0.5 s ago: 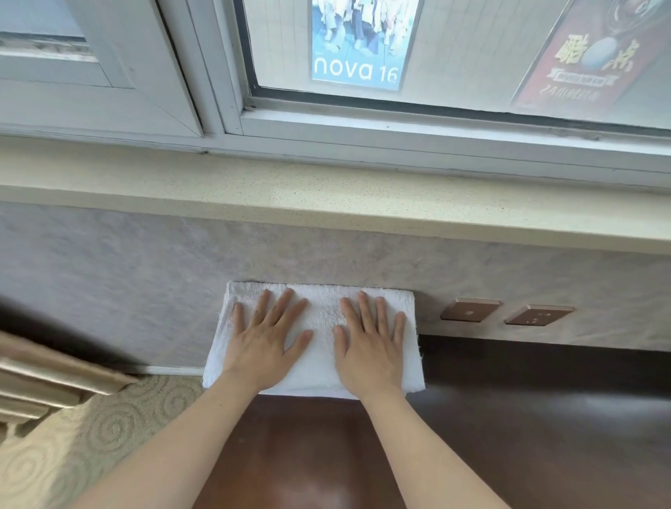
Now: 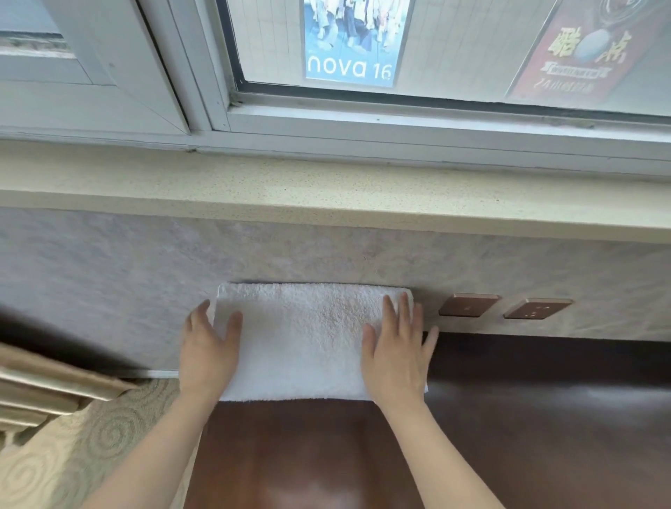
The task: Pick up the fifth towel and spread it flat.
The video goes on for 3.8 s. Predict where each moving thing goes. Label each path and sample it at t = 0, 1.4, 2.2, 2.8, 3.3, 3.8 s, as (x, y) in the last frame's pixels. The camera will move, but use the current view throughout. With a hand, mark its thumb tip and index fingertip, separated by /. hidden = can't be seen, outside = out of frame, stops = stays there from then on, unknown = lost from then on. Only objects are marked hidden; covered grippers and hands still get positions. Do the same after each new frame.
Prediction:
white folded towel: (312, 341) (296, 344) (301, 344) stops
left hand: (238, 315)/(211, 304) (369, 333)/(367, 302) (374, 334)/(376, 300) (318, 328)/(318, 295) (259, 335)/(259, 299) (251, 341)/(256, 306)
right hand: (368, 325)/(388, 301) (402, 326)/(377, 340) (382, 332)/(367, 339) (385, 326)/(395, 299) (357, 324)/(365, 294) (341, 330)/(350, 298)

